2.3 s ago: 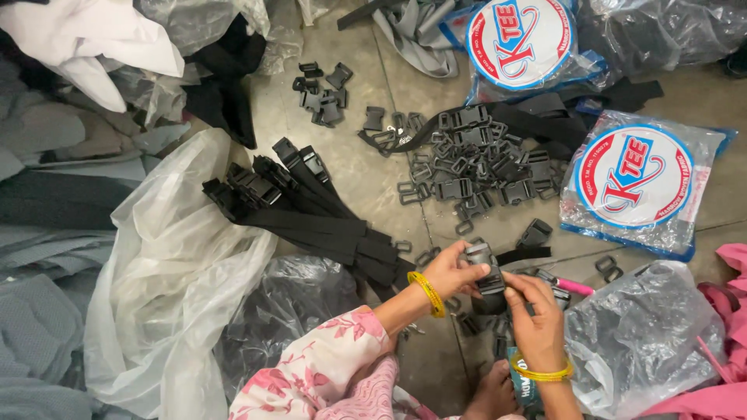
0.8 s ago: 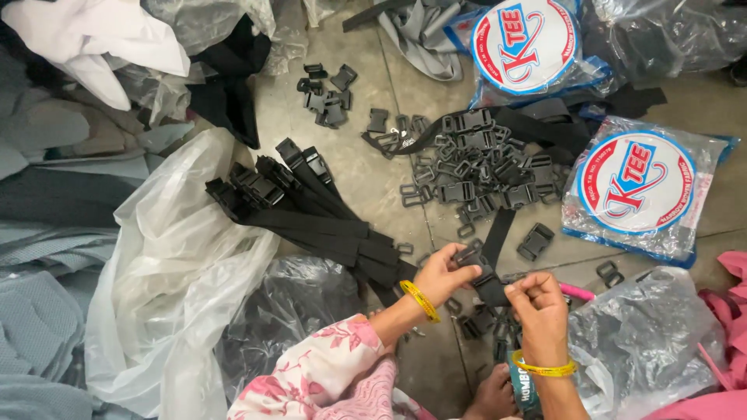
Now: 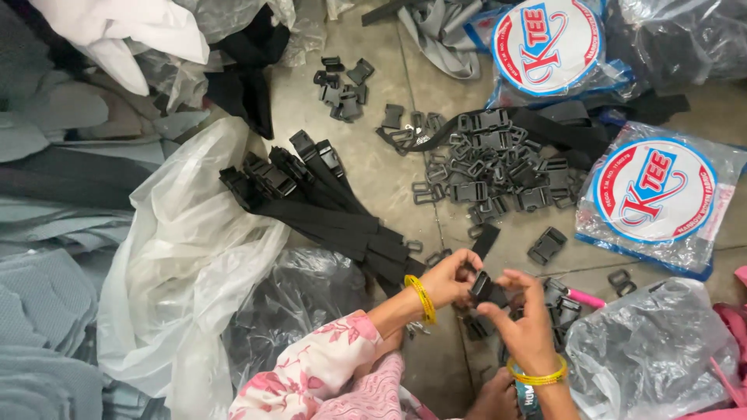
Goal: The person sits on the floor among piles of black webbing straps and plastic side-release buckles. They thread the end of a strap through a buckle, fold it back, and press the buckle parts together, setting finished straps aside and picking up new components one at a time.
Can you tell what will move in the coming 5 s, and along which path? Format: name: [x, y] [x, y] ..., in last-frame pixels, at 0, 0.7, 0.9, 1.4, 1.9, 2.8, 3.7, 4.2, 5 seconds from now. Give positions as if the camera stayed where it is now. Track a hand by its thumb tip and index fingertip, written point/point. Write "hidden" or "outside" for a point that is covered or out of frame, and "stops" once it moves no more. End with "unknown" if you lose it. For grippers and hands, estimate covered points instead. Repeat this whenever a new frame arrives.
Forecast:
black side-release buckle: [477, 283] [422, 236] [294, 206] [286, 206] [278, 206] stops
black webbing strap: [491, 286] [450, 273] [358, 257] [344, 230] [333, 235] stops
flat K-TEE plastic bag: [655, 195] [655, 195] [655, 195] [655, 195] [697, 189] [677, 196] stops
bundle of black webbing straps: [572, 132] [572, 132] [572, 132] [572, 132] [572, 132] [619, 155] [669, 314] [650, 289] [614, 287]
left hand: [477, 290]/[480, 271] [398, 223]/[399, 213] [277, 190]/[278, 181] [305, 182]/[298, 162] [453, 233]/[460, 211] [583, 183]/[601, 118] [529, 178]/[530, 174] [454, 260]/[457, 253] [480, 328]/[481, 317]
right hand: [490, 297]/[505, 281] [457, 303]/[484, 261] [419, 316]/[421, 283] [560, 268]/[581, 248] [639, 242]/[649, 243] [618, 186]/[665, 127] [661, 325]/[695, 306] [643, 329]/[659, 301] [566, 263]/[573, 263]

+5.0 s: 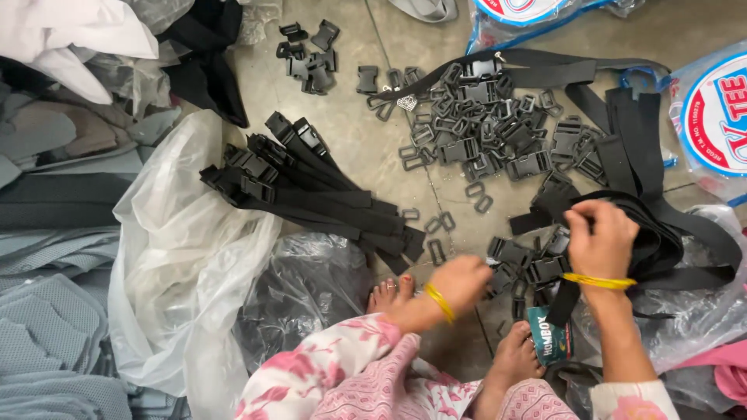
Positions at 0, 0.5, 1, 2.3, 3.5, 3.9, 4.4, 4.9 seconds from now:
black side-release buckle: [509, 252] [481, 245] [480, 236] [477, 242] [468, 254] [488, 251] [281, 189] [320, 188]
black webbing strap: [574, 251] [568, 268] [510, 274] [483, 251] [487, 263] [482, 247] [334, 178] [357, 172]
left hand: [484, 289]/[484, 278] [479, 252]/[487, 235] [475, 235]/[472, 224] [477, 254]/[471, 231] [467, 262]/[469, 236] [444, 228]/[443, 210] [268, 193]/[274, 179] [247, 171]/[234, 150]
right hand: [572, 213]/[579, 212] [591, 247]/[596, 239] [505, 254]/[506, 242] [476, 272]/[474, 267] [468, 276]/[490, 242] [475, 264]/[506, 244] [525, 323]/[528, 335] [528, 323]/[534, 329]

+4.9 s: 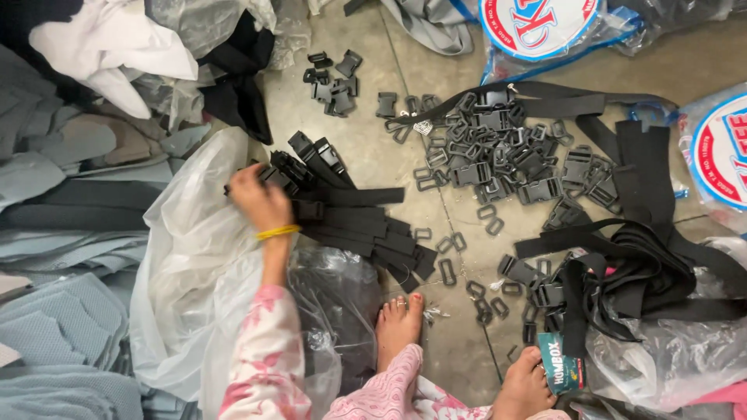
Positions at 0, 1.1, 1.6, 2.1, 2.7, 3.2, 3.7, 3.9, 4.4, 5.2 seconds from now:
black webbing strap: [560, 239] [584, 241] [558, 234] [585, 268] [628, 293] [537, 292] [518, 292] [519, 292] [513, 283] [516, 289]
black side-release buckle: hidden hidden [530, 279] hidden hidden [521, 244] [516, 251] [512, 249] [506, 249] [522, 255]
left hand: [269, 185]/[260, 166] [536, 247]/[532, 236] [515, 230]/[506, 222] [567, 268]/[576, 257] [519, 282]/[535, 267] [510, 236]/[513, 228] [515, 239]/[516, 230] [514, 238]/[512, 230] [513, 254]/[514, 240] [505, 269]/[521, 244]
right hand: [534, 354]/[540, 361] [526, 361]/[535, 363] [536, 357]/[542, 364] [603, 277]/[618, 243] [658, 283]/[661, 292] [562, 268]/[567, 256] [533, 273]/[535, 265] [540, 273]/[545, 251] [523, 278]/[526, 265] [527, 270]/[541, 270]

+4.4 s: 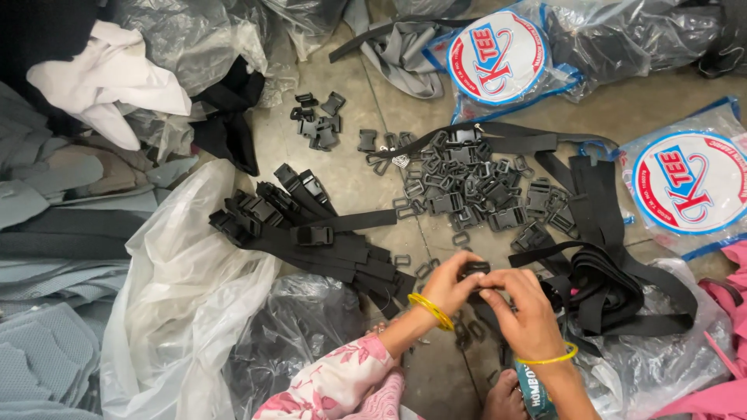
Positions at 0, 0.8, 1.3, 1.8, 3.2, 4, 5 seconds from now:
black webbing strap: [481, 301] [486, 309] [478, 309] [490, 287] hidden hidden hidden
black side-release buckle: [474, 271] [489, 277] [480, 279] [480, 274] hidden hidden hidden
black side-release buckle: hidden hidden hidden hidden hidden [483, 250] [497, 264]
black webbing strap: hidden hidden hidden hidden [545, 273] [570, 254] [498, 288]
left hand: [480, 276]/[480, 263] [475, 291]/[487, 266] [471, 289]/[479, 260] [448, 259]/[452, 241] [507, 235]/[519, 221] [482, 258]/[477, 243] [488, 257]/[493, 257]
right hand: [488, 294]/[489, 281] [494, 290]/[507, 289] [472, 306]/[490, 271] [479, 300]/[504, 278] [548, 277]/[556, 253] [537, 280]/[538, 271] [524, 269]/[523, 262]

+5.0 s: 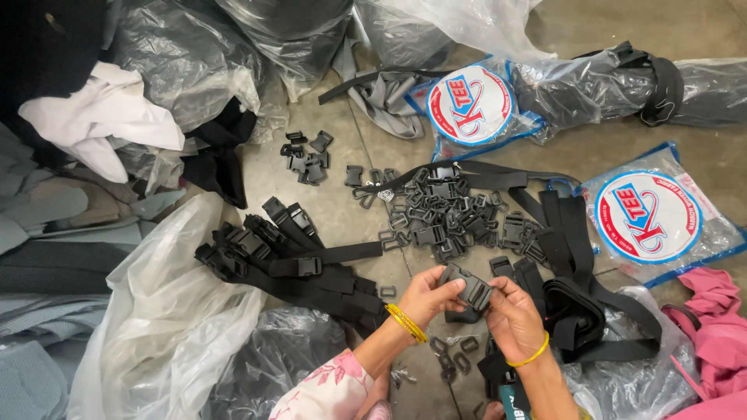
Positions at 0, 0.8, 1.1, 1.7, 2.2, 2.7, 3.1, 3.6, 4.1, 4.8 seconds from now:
black side-release buckle: [467, 288] [456, 287] [454, 284] [460, 288] [461, 293] [466, 295] [468, 296] [467, 293] [459, 299] [456, 311]
black webbing strap: [469, 313] [462, 314] [463, 308] [476, 283] [479, 283] [479, 285] [486, 289] [480, 291] [476, 298] [488, 309]
left hand: [459, 281]/[463, 283] [457, 281]/[454, 276] [457, 283]/[452, 274] [468, 296]/[465, 286] [471, 296]/[465, 287] [476, 300]/[469, 290] [476, 303]/[471, 289] [470, 301]/[470, 285] [465, 307]/[463, 292] [450, 319]/[456, 303]
right hand: [491, 294]/[490, 287] [484, 304]/[478, 287] [476, 309]/[473, 302] [474, 312]/[476, 302] [482, 302]/[492, 304] [484, 307]/[494, 308] [491, 307]/[501, 309] [483, 310]/[491, 311] [476, 314]/[481, 310] [469, 325]/[477, 324]

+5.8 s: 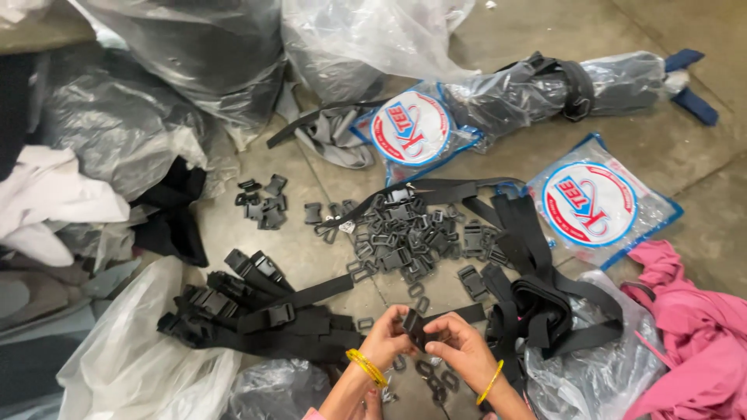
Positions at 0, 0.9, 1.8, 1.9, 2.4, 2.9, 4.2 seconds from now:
black side-release buckle: [412, 323] [416, 323] [178, 323] [172, 322] [194, 314] stops
black webbing strap: [449, 318] [437, 337] [277, 348] [271, 346] stops
black side-release buckle: [394, 259] [394, 259] [394, 259] [394, 259] [375, 264] [388, 270] [403, 298]
black webbing strap: hidden hidden [497, 229] [497, 229] [503, 223] [515, 233] [528, 249]
left hand: [412, 342]/[414, 316] [408, 326]/[407, 308] [160, 343]/[166, 320] [159, 342]/[159, 316] [366, 285]/[364, 265] [388, 284]/[380, 258] [403, 303]/[401, 286]
right hand: [428, 346]/[429, 332] [431, 353]/[435, 318] [388, 360]/[381, 347] [416, 323]/[412, 312] [486, 256]/[502, 237] [511, 254]/[525, 245] [534, 278]/[532, 271]

